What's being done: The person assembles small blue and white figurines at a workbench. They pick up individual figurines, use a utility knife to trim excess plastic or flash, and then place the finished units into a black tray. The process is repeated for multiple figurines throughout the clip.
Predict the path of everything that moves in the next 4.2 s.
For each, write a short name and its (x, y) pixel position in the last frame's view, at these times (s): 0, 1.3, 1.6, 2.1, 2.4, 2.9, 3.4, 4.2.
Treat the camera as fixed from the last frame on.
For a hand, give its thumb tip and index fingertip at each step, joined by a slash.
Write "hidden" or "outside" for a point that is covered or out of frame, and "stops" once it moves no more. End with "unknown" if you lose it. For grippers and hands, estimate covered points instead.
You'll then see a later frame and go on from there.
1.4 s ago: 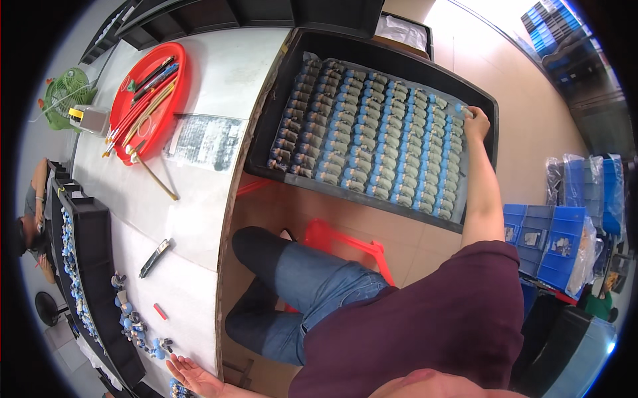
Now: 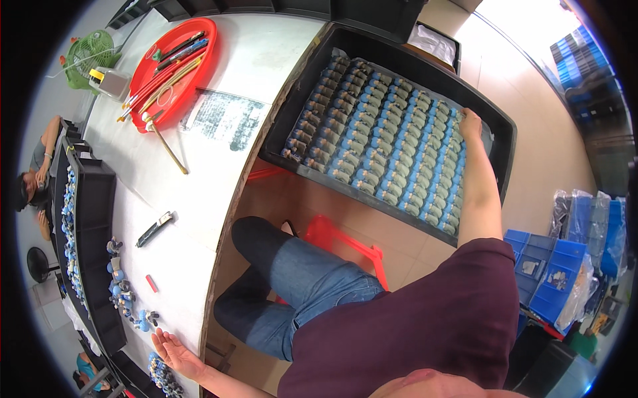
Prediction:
blue-haired figurine: (147, 320) (147, 320) (147, 320) (170, 334) (164, 333) stops
right hand: (465, 119)/(462, 109) (250, 153)/(238, 140) (160, 320)/(144, 323) (173, 332)/(159, 328) (171, 337)/(153, 333) (167, 329)/(163, 323) (171, 325)/(165, 321) (176, 337)/(162, 323)

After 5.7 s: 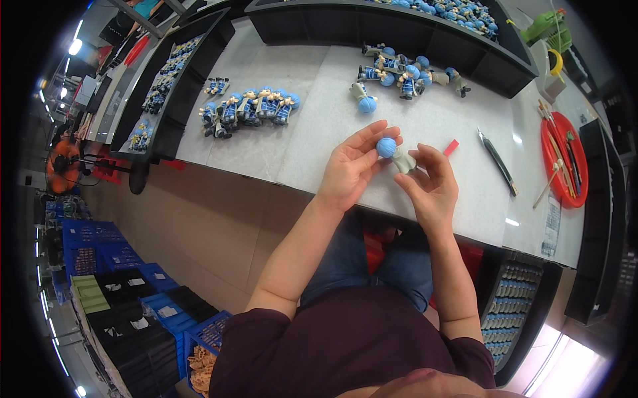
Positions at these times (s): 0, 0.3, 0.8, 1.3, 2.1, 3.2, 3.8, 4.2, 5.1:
blue-haired figurine: (396, 155) (396, 155) (397, 155) (397, 155) (403, 155) (443, 162) (503, 368) (477, 369) (461, 367)

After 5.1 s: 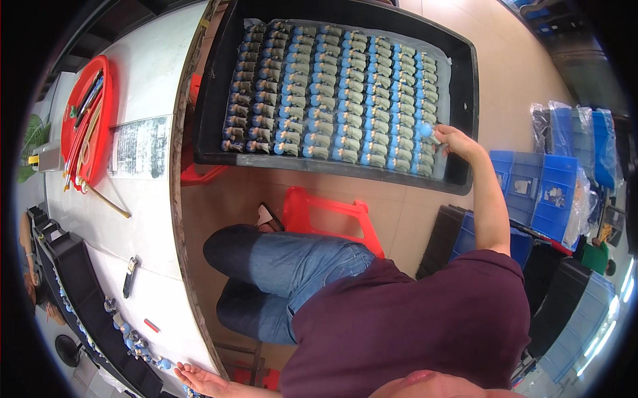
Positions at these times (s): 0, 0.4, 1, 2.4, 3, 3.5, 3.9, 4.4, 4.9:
blue-haired figurine: (430, 133) (428, 116) (425, 74) (444, 64) hidden hidden hidden hidden hidden
blue-haired figurine: (162, 363) (162, 363) (162, 363) (162, 363) (162, 363) (162, 363) (161, 361) (191, 366) (184, 364)
right hand: (434, 130)/(429, 133) (432, 112)/(427, 112) (428, 76)/(427, 74) (443, 69)/(446, 66) (265, 181)/(252, 179) (151, 333)/(138, 337) (167, 356)/(158, 360) (170, 369)/(186, 355) (186, 355)/(182, 354)

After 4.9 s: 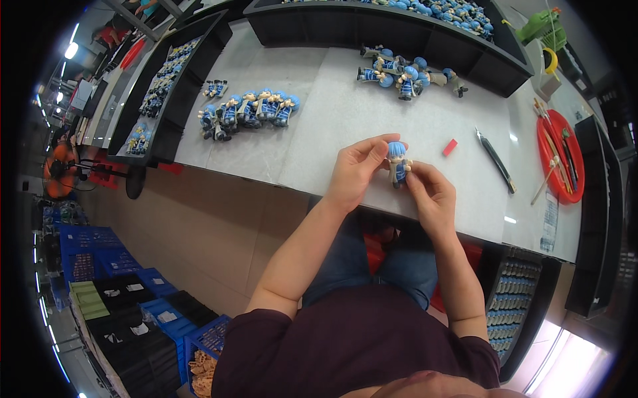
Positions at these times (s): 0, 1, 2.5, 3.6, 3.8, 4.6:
left hand: (385, 143)/(399, 138) (376, 138)/(392, 134) (396, 158)/(401, 145) (392, 159)/(397, 134) (393, 160)/(397, 135) (391, 164)/(395, 131)
right hand: (410, 176)/(404, 165) (398, 186)/(407, 161) (410, 183)/(423, 158) (413, 178)/(428, 154) (411, 181)/(431, 155) (405, 183)/(425, 153)

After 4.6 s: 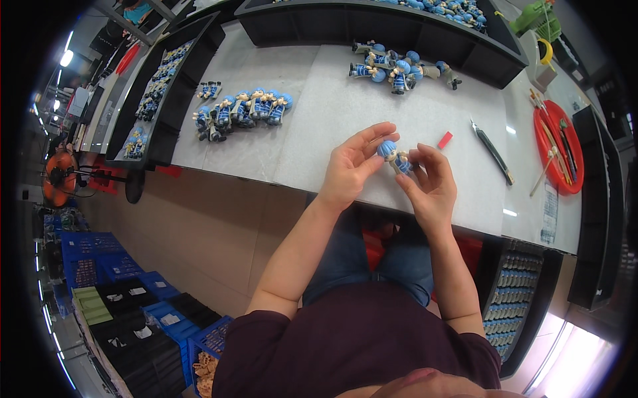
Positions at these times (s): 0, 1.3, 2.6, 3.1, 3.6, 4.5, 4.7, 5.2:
blue-haired figurine: (394, 157) (394, 156) (392, 155) (393, 155) (388, 155) (528, 345) (498, 365) (487, 363)

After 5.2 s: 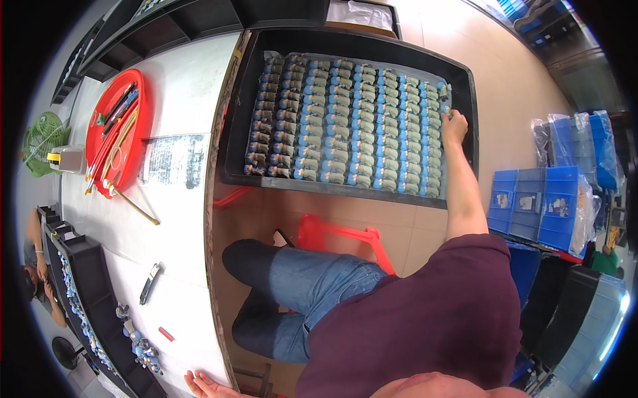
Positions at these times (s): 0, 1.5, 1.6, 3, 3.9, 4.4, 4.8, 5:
blue-haired figurine: hidden (147, 369) (147, 364) (194, 394) stops
right hand: (444, 114)/(451, 112) (154, 350)/(144, 345) (152, 347)/(142, 341) (201, 369)/(192, 365) (206, 373)/(191, 364) stops

